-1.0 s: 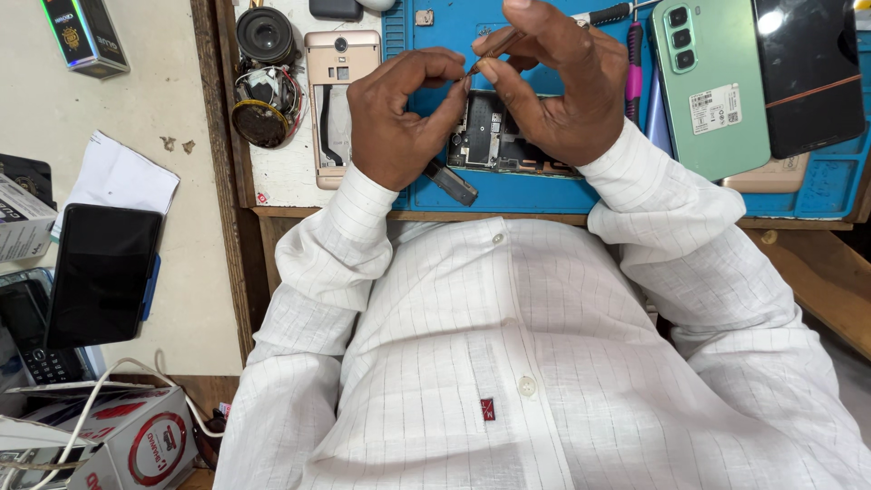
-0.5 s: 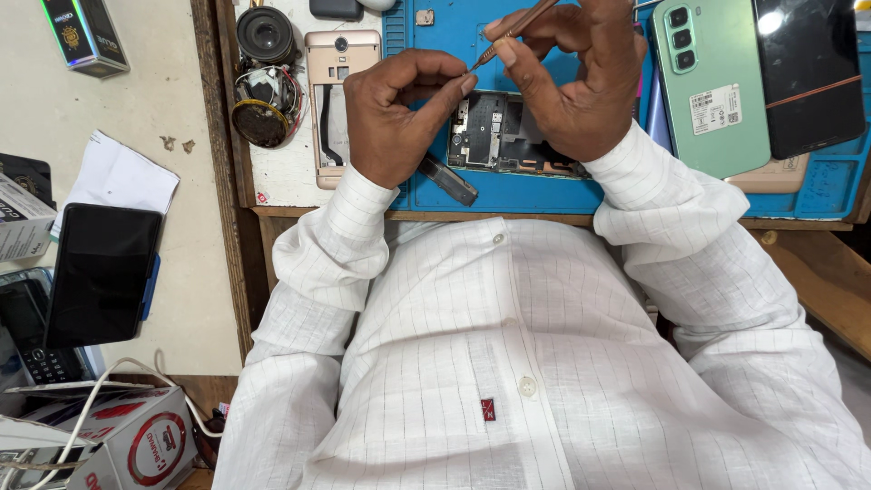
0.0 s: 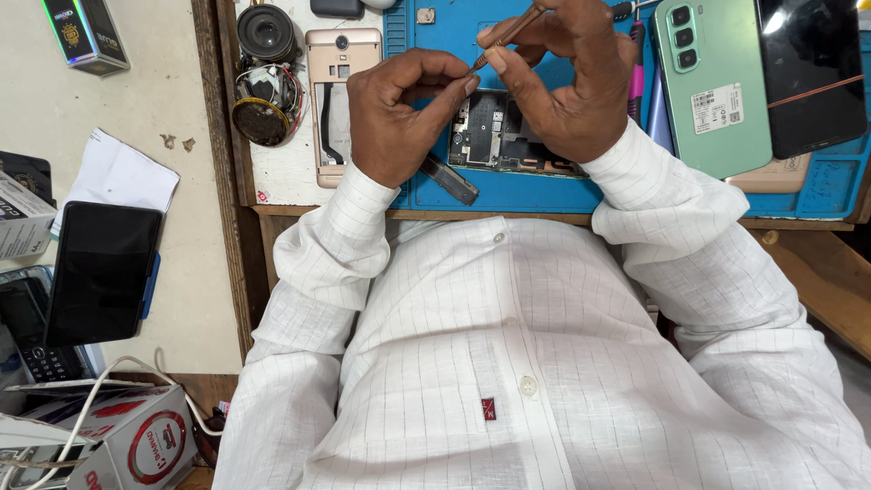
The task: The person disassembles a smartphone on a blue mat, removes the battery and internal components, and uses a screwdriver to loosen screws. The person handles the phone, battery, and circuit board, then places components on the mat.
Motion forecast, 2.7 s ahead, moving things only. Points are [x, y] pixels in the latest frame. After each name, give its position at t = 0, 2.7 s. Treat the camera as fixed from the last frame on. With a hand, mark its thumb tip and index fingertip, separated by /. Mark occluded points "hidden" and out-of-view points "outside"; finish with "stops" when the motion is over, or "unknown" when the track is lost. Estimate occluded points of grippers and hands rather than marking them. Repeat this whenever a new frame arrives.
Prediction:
copper-colored precision screwdriver: [509, 34] outside
right hand: [497, 49]/outside outside

